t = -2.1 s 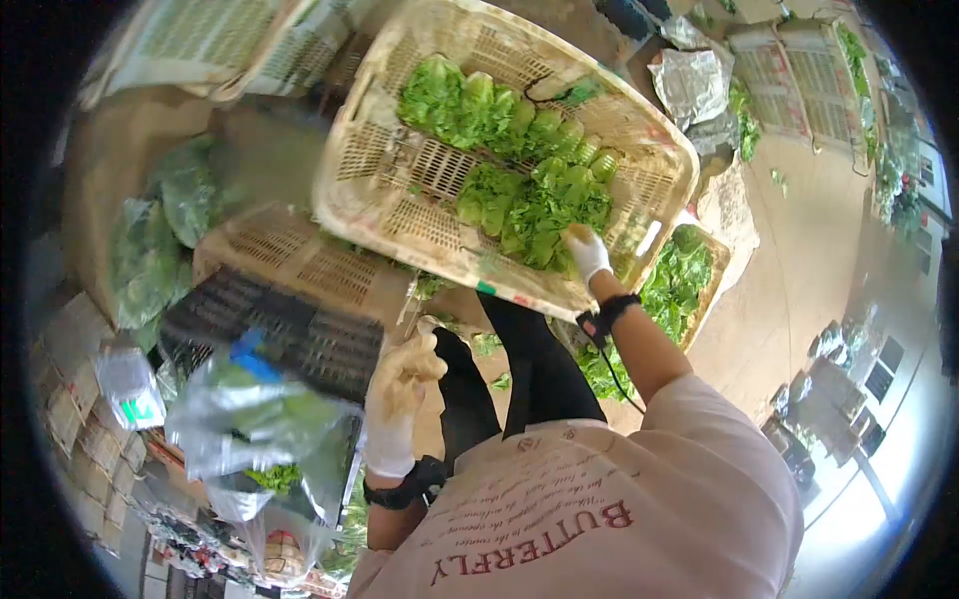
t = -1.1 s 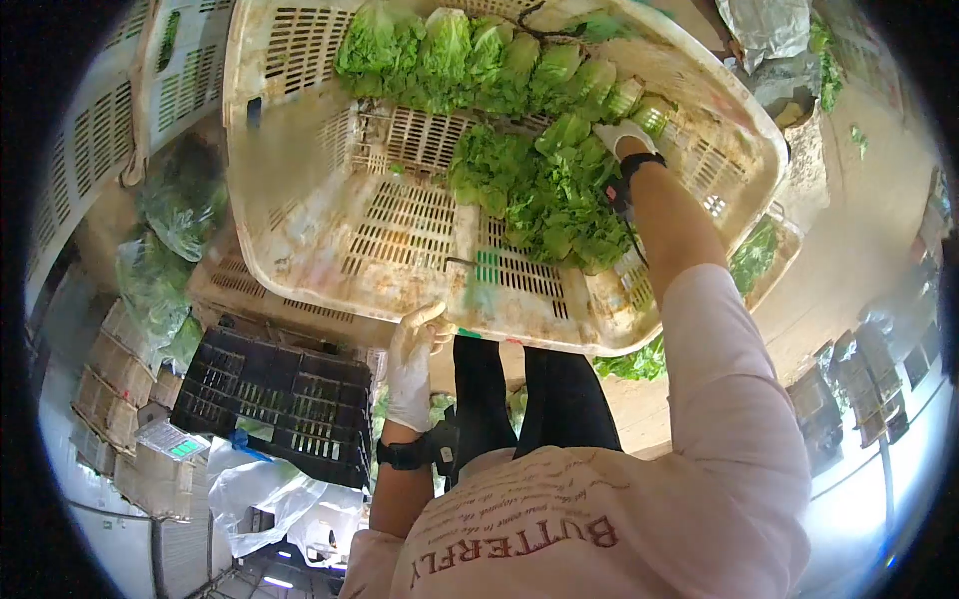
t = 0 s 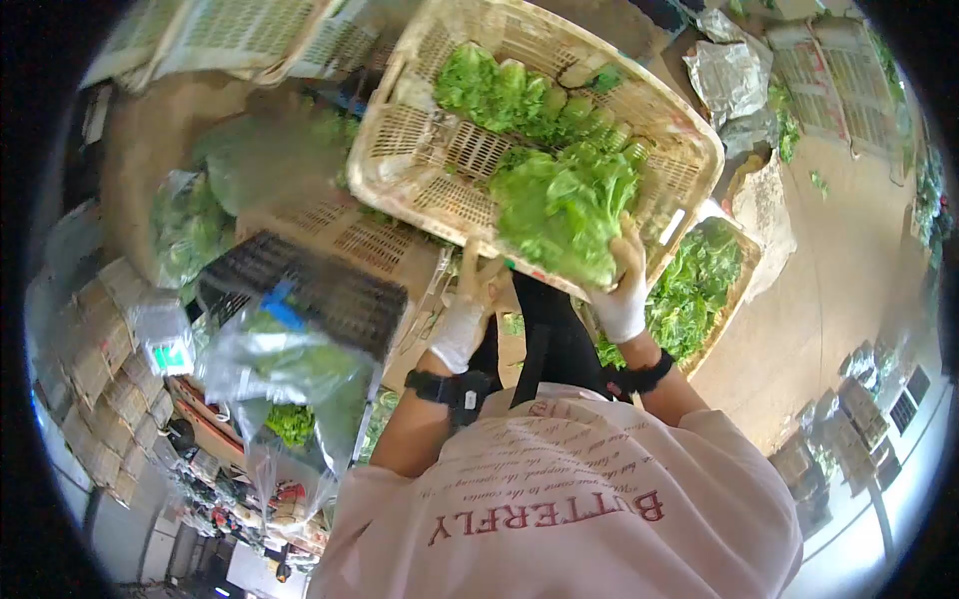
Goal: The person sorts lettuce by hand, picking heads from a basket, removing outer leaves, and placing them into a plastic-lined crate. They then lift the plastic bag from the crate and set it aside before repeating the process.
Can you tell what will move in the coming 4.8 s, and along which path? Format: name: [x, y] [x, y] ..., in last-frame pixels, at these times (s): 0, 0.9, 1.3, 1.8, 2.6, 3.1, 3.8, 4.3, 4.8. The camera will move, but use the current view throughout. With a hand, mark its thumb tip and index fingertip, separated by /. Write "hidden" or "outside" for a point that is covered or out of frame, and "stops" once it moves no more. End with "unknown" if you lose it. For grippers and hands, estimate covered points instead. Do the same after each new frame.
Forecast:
clear plastic bag: [285, 397] [285, 397] [285, 397] [285, 397] [295, 371] [280, 400] stops
green lettuce head: [566, 213] [352, 570] [357, 528] [372, 539] [253, 403] hidden hidden hidden hidden
green lettuce head: hidden hidden hidden hidden hidden hidden [570, 209] [575, 210] [590, 252]
left hand: [487, 285]/[483, 249] [351, 540]/[330, 514] [327, 538]/[355, 509] [318, 539]/[365, 532] [215, 441]/[220, 435] [239, 503]/[246, 486] [448, 335]/[456, 331] [470, 293]/[476, 295] [470, 330]/[457, 301]
right hand: [577, 275]/[613, 241] outside [634, 555]/[662, 532] [401, 548]/[383, 508] [238, 422]/[234, 413] [310, 464]/[309, 455] [559, 211]/[584, 178] [567, 222]/[582, 193] [605, 256]/[588, 252]

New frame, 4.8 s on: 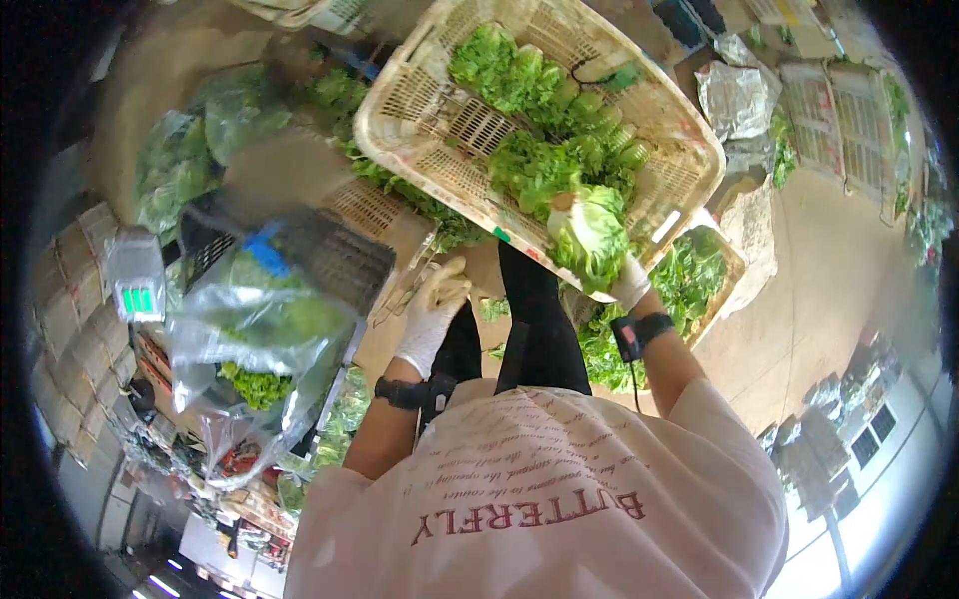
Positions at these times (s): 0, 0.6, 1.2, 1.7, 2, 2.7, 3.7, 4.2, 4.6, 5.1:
green lettuce head: [589, 235] [364, 492] [347, 551] [206, 330] hidden hidden hidden hidden hidden hidden
green lettuce head: hidden hidden hidden hidden hidden [592, 207] [516, 459] [517, 498] [541, 567] [438, 506]
left hand: [466, 293]/[454, 263] [378, 497]/[326, 498] [347, 561]/[310, 534] [210, 320]/[204, 319] [231, 306]/[209, 303] [389, 361]/[392, 355] [520, 474]/[523, 405] [528, 517]/[540, 469] [517, 549]/[546, 585] [394, 569]/[297, 579]
right hand: [605, 240]/[588, 235] [399, 553]/[357, 536] [453, 558]/[454, 544] [566, 413]/[581, 390] [578, 404]/[594, 383] [586, 230]/[572, 220] [557, 454]/[581, 431] [580, 497]/[597, 483] [661, 452]/[682, 435] [497, 546]/[519, 495]

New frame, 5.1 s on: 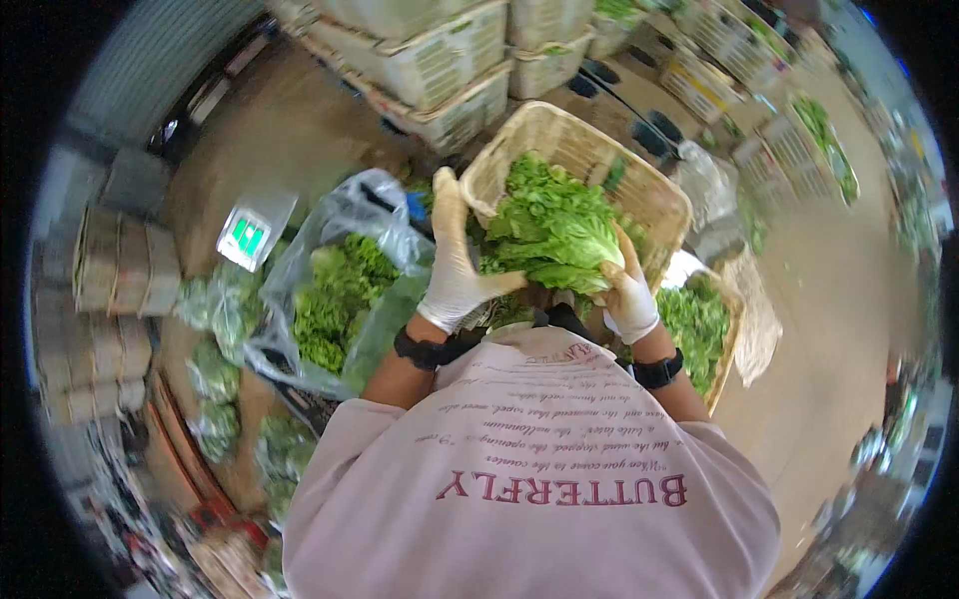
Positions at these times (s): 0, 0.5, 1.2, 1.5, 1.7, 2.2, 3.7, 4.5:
clear plastic bag: [342, 285] [342, 285] [347, 299] [353, 298] [346, 292] [348, 310] stops
green lettuce head: [554, 232] [343, 305] [386, 260] [378, 260] [380, 245] [405, 233] [327, 272] [469, 253]
left hand: [518, 269]/[457, 191] [333, 325]/[327, 307] [397, 278]/[368, 279] [409, 275]/[375, 250] [422, 261]/[405, 237] [401, 257]/[380, 236] [342, 312]/[320, 294] [473, 293]/[443, 237]
right hand: [601, 268]/[603, 228] [425, 267]/[436, 195] [410, 238]/[403, 231] [400, 232]/[390, 227] [391, 237]/[387, 237] [538, 202]/[539, 195] [385, 283]/[381, 264] [530, 285]/[533, 281]

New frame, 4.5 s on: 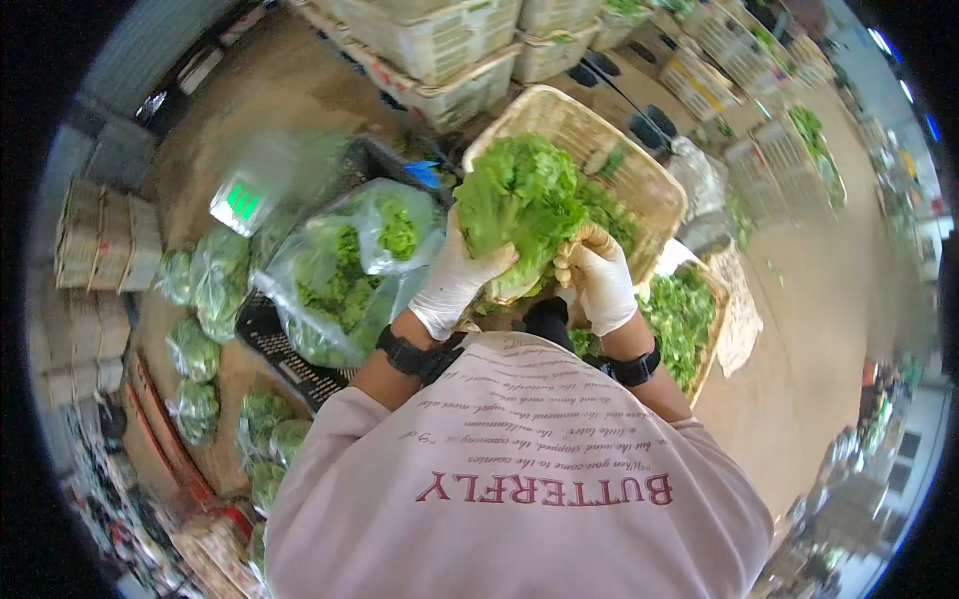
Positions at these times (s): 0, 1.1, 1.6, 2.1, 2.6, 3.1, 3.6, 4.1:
green lettuce head: [520, 210] [580, 252] [297, 283] [380, 277] [370, 289] [370, 289] hidden hidden
left hand: [513, 252]/[480, 197] [562, 269]/[553, 224] [320, 307]/[298, 296] [395, 280]/[393, 295] [386, 352]/[385, 355] [433, 311]/[436, 307] [518, 292]/[515, 294] [534, 247]/[532, 245]
right hand: [567, 248]/[572, 244] [652, 215]/[663, 218] [593, 299]/[597, 281] [592, 298]/[593, 286] [586, 290]/[584, 278] [588, 262]/[589, 261] [545, 230]/[528, 213] [571, 194]/[569, 185]

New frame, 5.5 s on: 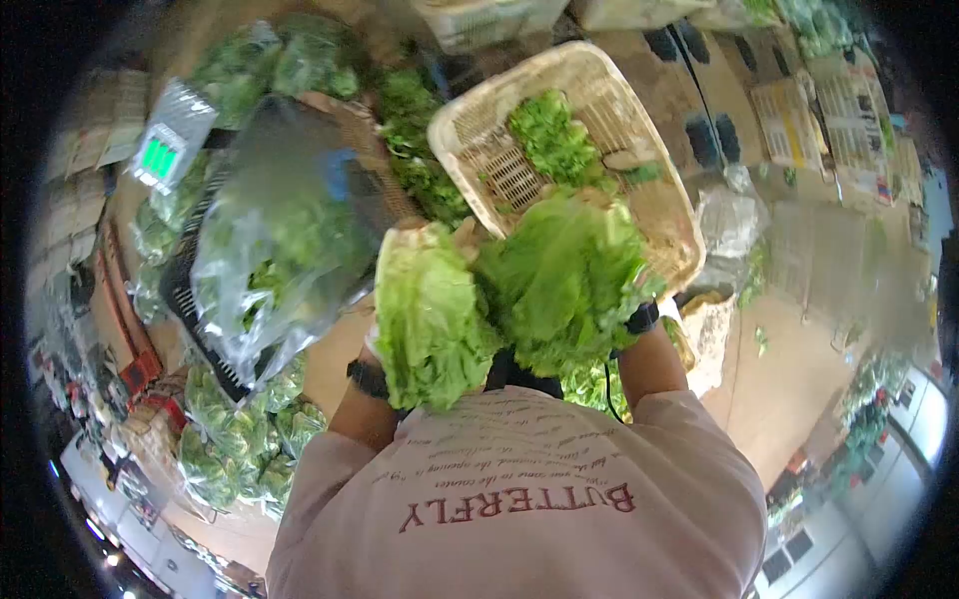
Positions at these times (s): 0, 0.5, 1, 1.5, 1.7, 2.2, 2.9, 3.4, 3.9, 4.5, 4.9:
clear plastic bag: [277, 255] [277, 255] [277, 255] [277, 255] [277, 255] [180, 325] [178, 331] [188, 326] [180, 325] [213, 305] [272, 270]
green lettuce head: [430, 314] [352, 403] [384, 465] [209, 375] [247, 366] [176, 436] [169, 457] [187, 372] [231, 297] hidden hidden
green lettuce head: [566, 282] [472, 588] [525, 443] [384, 378] [319, 334] [190, 370] [225, 275] [168, 338] hidden hidden hidden
left hand: [423, 315]/[455, 264] [364, 411]/[418, 343] [383, 449]/[427, 435] [191, 393]/[206, 355] [238, 371]/[251, 344] [146, 422]/[145, 406] [139, 438]/[140, 401] [151, 451]/[145, 402] [144, 459]/[150, 403] [137, 446]/[144, 391] [147, 408]/[143, 390]
right hand: [588, 256]/[561, 210] [506, 545]/[473, 469] [593, 484]/[616, 453] [413, 435]/[401, 364] [341, 396]/[334, 325] [202, 369]/[193, 327] [252, 283]/[228, 261] [180, 396]/[178, 335] [250, 356]/[227, 342] [258, 281]/[232, 273] [334, 214]/[319, 196]

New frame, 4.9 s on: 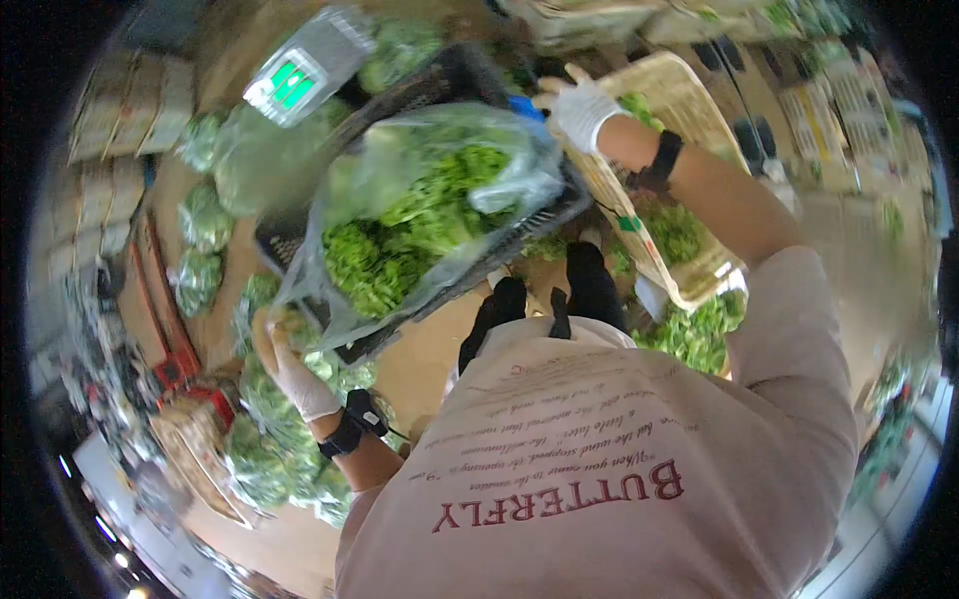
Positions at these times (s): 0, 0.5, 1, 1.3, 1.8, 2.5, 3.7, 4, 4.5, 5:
clear plastic bag: [427, 210] [432, 204] [432, 204] [432, 204] [432, 204] [374, 225] [355, 244] [378, 217] [509, 171] [509, 171]
green lettuce head: hidden [662, 207] [645, 214] [686, 191] [581, 182] [363, 238] hidden hidden hidden hidden
left hand: [273, 330]/[259, 313] [597, 246]/[596, 237] [604, 244]/[599, 237] [644, 215]/[634, 202] [604, 249]/[548, 184] [301, 332]/[299, 312] [267, 350]/[269, 319] [271, 350]/[273, 337] [519, 166]/[506, 151] [653, 196]/[645, 197]
right hand: [573, 135]/[550, 121] [667, 218]/[664, 197] [637, 219]/[629, 209] [709, 173]/[686, 170] [602, 220]/[616, 137] [373, 244]/[372, 235] [484, 136]/[481, 113] [603, 155]/[601, 135] [687, 267]/[687, 264] [643, 250]/[632, 242]

